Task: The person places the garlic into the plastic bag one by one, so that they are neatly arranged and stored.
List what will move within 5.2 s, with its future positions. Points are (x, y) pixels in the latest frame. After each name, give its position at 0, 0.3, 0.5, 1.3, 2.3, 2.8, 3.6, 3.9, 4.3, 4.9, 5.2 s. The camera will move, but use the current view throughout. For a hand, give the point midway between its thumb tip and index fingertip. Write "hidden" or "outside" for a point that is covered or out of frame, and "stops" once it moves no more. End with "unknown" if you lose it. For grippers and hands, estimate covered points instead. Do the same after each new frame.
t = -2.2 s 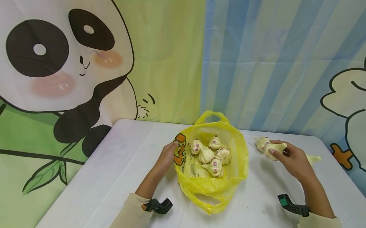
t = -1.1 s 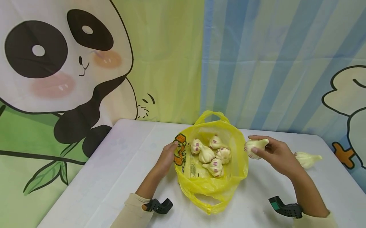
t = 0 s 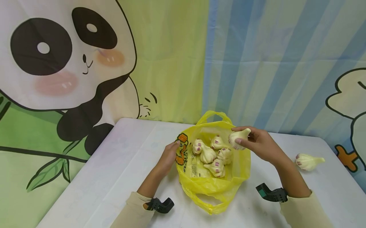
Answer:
white garlic bulb: (238, 139) (232, 139) (228, 138) (216, 135) (205, 138) stops
right hand: (234, 137) (227, 137) (223, 137) (210, 132) (206, 126) (207, 127) (222, 117) (234, 113) (248, 117) (263, 124) (268, 128)

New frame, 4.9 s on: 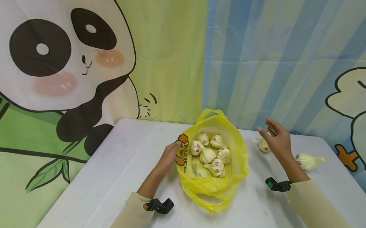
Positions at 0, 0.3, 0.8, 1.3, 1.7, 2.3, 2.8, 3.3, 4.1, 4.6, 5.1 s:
white garlic bulb: (264, 145) (264, 145) (264, 145) (267, 143) (266, 143) (264, 141) (257, 139) (252, 134) (249, 127) (245, 118) (236, 119)
right hand: (263, 123) (268, 127) (269, 133) (267, 137) (265, 139) (263, 136) (256, 135) (252, 130) (251, 123) (247, 114) (238, 116)

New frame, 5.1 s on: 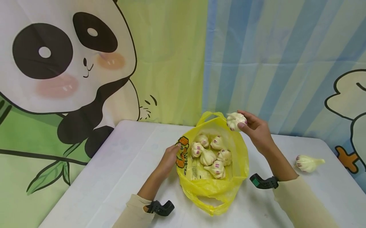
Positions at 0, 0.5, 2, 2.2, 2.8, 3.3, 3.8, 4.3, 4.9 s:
white garlic bulb: (236, 121) (220, 133) (196, 148) (194, 150) (201, 174) stops
right hand: (238, 118) (220, 130) (192, 145) (191, 146) (195, 142) (202, 140) (211, 141) (226, 137) (243, 131)

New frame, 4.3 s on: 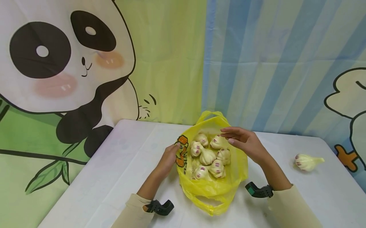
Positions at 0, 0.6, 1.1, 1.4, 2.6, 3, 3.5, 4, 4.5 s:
white garlic bulb with long stem: (307, 162) (307, 162) (307, 162) (307, 162) (307, 162) (307, 162) (305, 162) (302, 162) (299, 157)
right hand: (225, 136) (243, 130) (261, 134) (275, 136) (325, 145) (315, 150) (310, 154) (306, 155) (302, 149)

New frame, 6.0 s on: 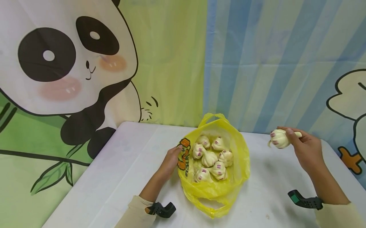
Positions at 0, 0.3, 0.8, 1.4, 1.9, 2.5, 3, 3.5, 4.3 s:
white garlic bulb with long stem: (282, 138) (273, 138) (257, 139) (232, 138) (220, 138) (205, 144) (199, 153) (191, 163) (191, 163)
right hand: (284, 130) (273, 129) (255, 132) (229, 131) (215, 131) (202, 138) (192, 145) (199, 145) (211, 145)

